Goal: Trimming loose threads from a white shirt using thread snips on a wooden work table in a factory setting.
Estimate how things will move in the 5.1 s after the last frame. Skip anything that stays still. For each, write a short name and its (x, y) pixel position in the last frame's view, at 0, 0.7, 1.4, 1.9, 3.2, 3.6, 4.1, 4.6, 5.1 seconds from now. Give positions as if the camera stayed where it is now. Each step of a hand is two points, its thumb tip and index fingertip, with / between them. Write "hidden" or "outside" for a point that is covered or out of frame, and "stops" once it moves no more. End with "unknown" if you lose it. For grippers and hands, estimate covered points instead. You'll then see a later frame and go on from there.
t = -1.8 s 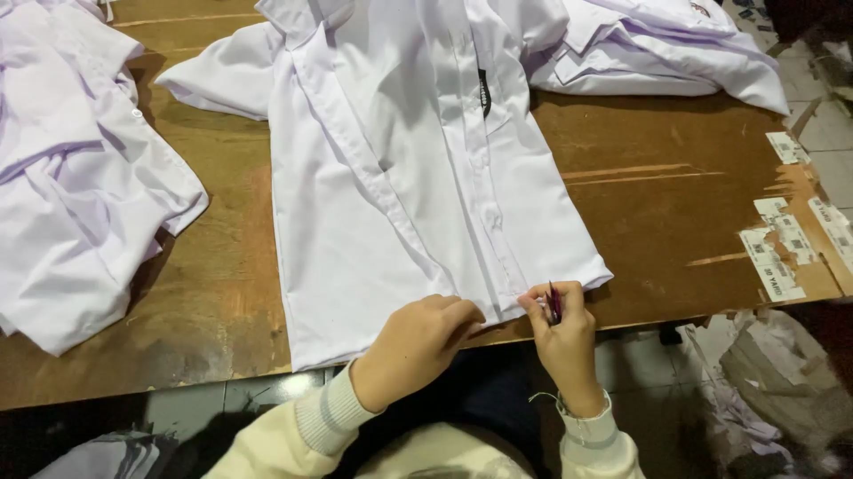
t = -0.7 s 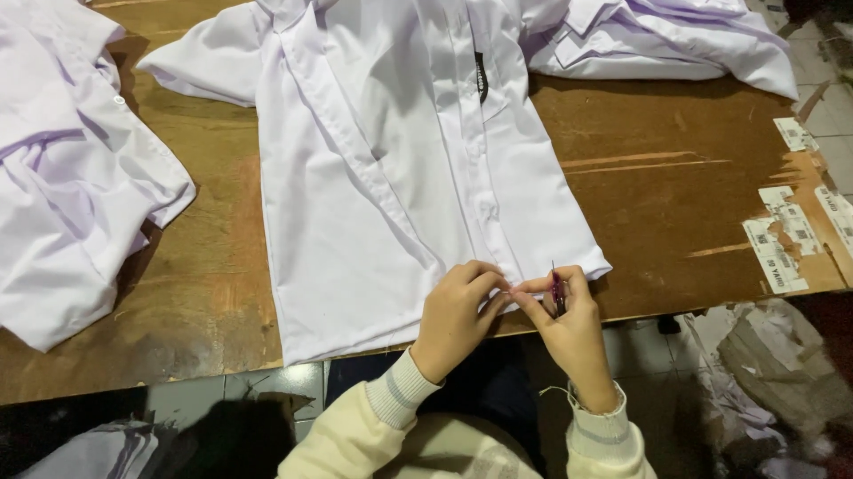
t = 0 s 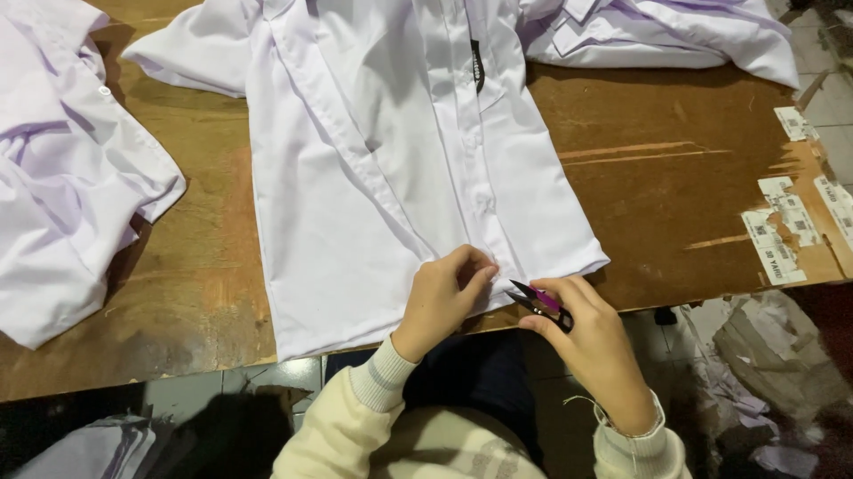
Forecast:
purple and black thread snips: (541, 303) (527, 288) (524, 287) (525, 287) (524, 285) (525, 286) (528, 288) stops
right hand: (521, 320)/(532, 288) (510, 292)/(521, 281) (509, 292)/(520, 280) (509, 292)/(517, 278) (509, 292)/(520, 279) (510, 291)/(519, 280) (513, 287)/(520, 282) stops

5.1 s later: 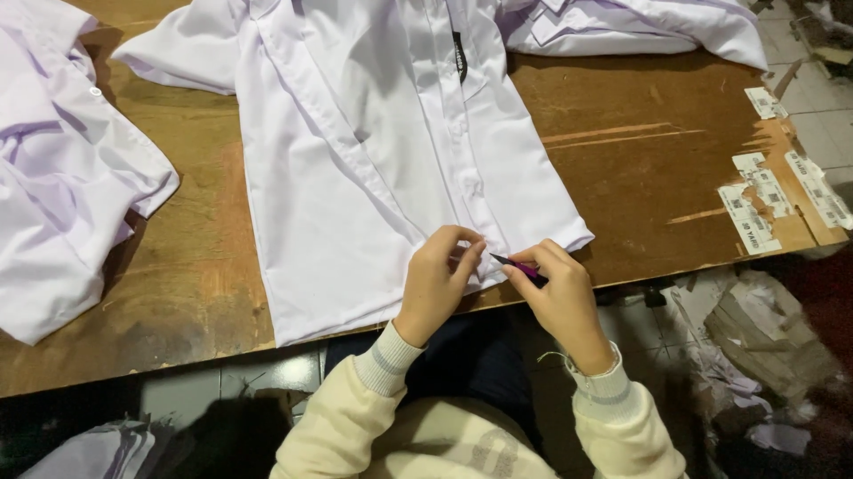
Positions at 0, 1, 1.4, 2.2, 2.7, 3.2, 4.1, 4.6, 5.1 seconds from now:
purple and black thread snips: (520, 269) (550, 241) (527, 236) (534, 239) (525, 244) (522, 245) (508, 241) (505, 239) (555, 251)
left hand: (484, 244)/(480, 244) (274, 395)/(251, 425) (475, 257)/(474, 252) (486, 244)/(479, 248) (488, 241)/(483, 242) (491, 241)/(484, 245) (491, 244)/(483, 246) (490, 244)/(484, 245) (505, 251)/(501, 251)
right hand: (506, 268)/(513, 261) (524, 247)/(539, 253) (498, 244)/(515, 240) (502, 247)/(519, 242) (513, 246)/(528, 227) (513, 252)/(510, 229) (506, 241)/(501, 229) (505, 240)/(500, 231) (539, 254)/(542, 234)

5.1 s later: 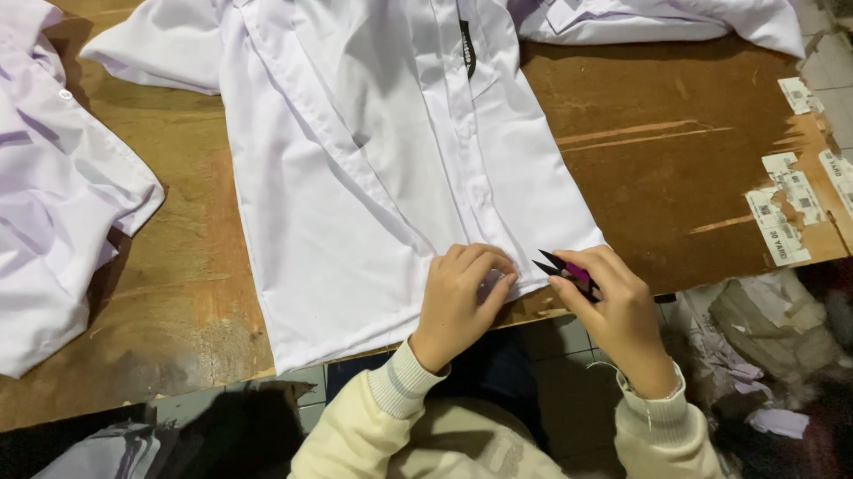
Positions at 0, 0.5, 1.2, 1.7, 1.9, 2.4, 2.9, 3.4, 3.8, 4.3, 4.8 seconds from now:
purple and black thread snips: (569, 274) (538, 282) (536, 284) (534, 285) (535, 286) (557, 284) (545, 264) (553, 267) (511, 288) (473, 282) (472, 283)
left hand: (514, 274)/(510, 274) (505, 264)/(501, 265) (507, 267)/(504, 265) (504, 266)/(502, 265) (505, 267)/(501, 265) (352, 386)/(353, 401) (210, 436)/(183, 429) (227, 421)/(209, 424) (429, 334)/(414, 330) (449, 297)/(436, 296) (446, 299)/(435, 291)
right hand: (551, 277)/(554, 255) (528, 288)/(534, 273) (523, 285)/(524, 276) (521, 285)/(521, 279) (521, 286)/(523, 280) (549, 288)/(545, 274) (539, 269)/(539, 252) (526, 269)/(531, 254) (488, 292)/(502, 277) (460, 291)/(471, 274) (459, 293)/(468, 273)

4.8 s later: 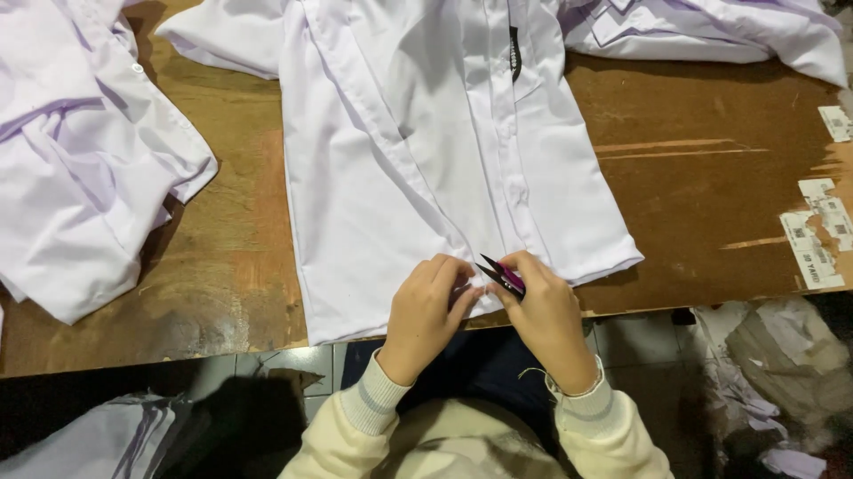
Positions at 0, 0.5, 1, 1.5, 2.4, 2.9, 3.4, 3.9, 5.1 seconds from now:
purple and black thread snips: (504, 277) (501, 272) (521, 271) (523, 297) (495, 288) (499, 288) (533, 271) (558, 273) (556, 299)
left hand: (480, 288)/(470, 279) (474, 288)/(475, 291) (479, 292)/(485, 275) (472, 286)/(481, 266) (474, 284)/(489, 268) (473, 285)/(488, 272) (352, 330)/(358, 322) (182, 395)/(184, 384) (441, 269)/(433, 269)
right hand: (490, 286)/(501, 266) (507, 282)/(499, 266) (498, 275)/(521, 253) (507, 306)/(515, 282) (483, 293)/(491, 281) (488, 291)/(491, 285) (535, 281)/(528, 265) (556, 279)/(554, 261) (527, 289)/(530, 286)

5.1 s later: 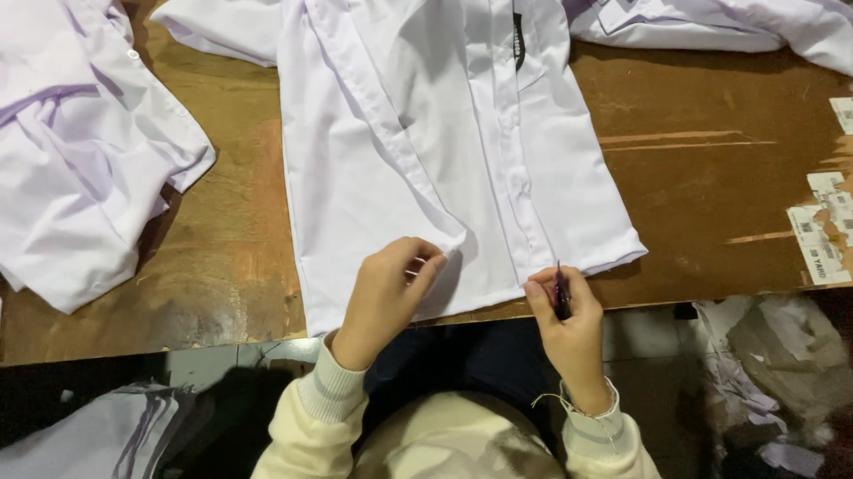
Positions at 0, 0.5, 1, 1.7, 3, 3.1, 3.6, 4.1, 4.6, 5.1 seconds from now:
purple and black thread snips: (561, 291) (462, 300) (390, 281) (393, 276) (393, 300) (394, 301) (395, 301) (436, 293) (479, 283) (493, 278)
white short-sleeved shirt with black label: (445, 129) (436, 131) (436, 130) (435, 130) (419, 134) (420, 134) (424, 133) stops
left hand: (445, 260)/(437, 260) (286, 286)/(285, 284) (304, 284)/(304, 284) (378, 299)/(379, 298) (363, 304)/(365, 273) (363, 306)/(364, 275) (364, 306)/(368, 275) (314, 342)/(314, 333) (252, 385)/(250, 356) (246, 376)/(245, 391)
right hand: (532, 281)/(535, 278) (434, 304)/(440, 298) (370, 287)/(371, 276) (390, 276)/(379, 272) (381, 307)/(385, 289) (382, 304)/(381, 290) (383, 304)/(381, 293) (419, 296)/(419, 281) (463, 286)/(465, 269) (476, 281)/(478, 262)

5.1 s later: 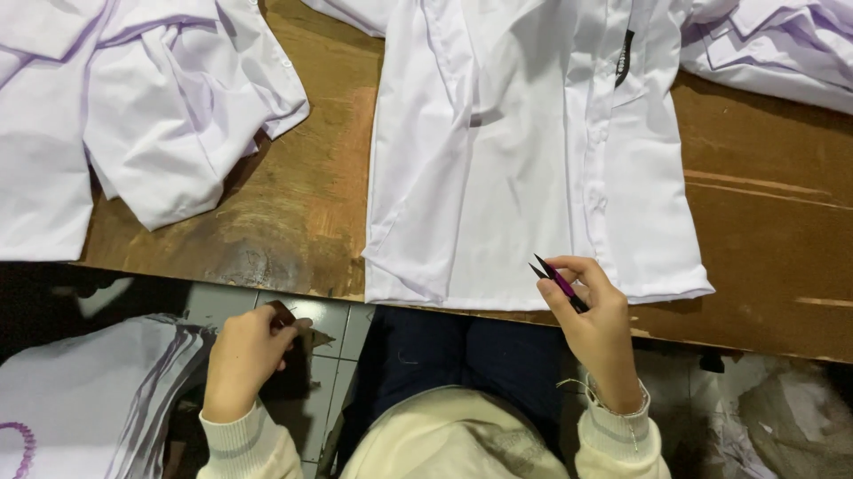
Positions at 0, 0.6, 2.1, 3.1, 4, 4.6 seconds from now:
purple and black thread snips: (560, 282) (561, 283) (555, 281) (576, 262) (580, 245) (579, 249)
left hand: (290, 328)/(286, 342) (392, 213)/(378, 190) (324, 318)/(324, 333) (412, 201)/(411, 173) (447, 139)/(440, 142) (284, 256)/(298, 267)
right hand: (543, 282)/(546, 264) (545, 282)/(551, 264) (540, 280)/(541, 264) (561, 257)/(565, 242) (570, 240)/(573, 231) (567, 248)/(569, 235)

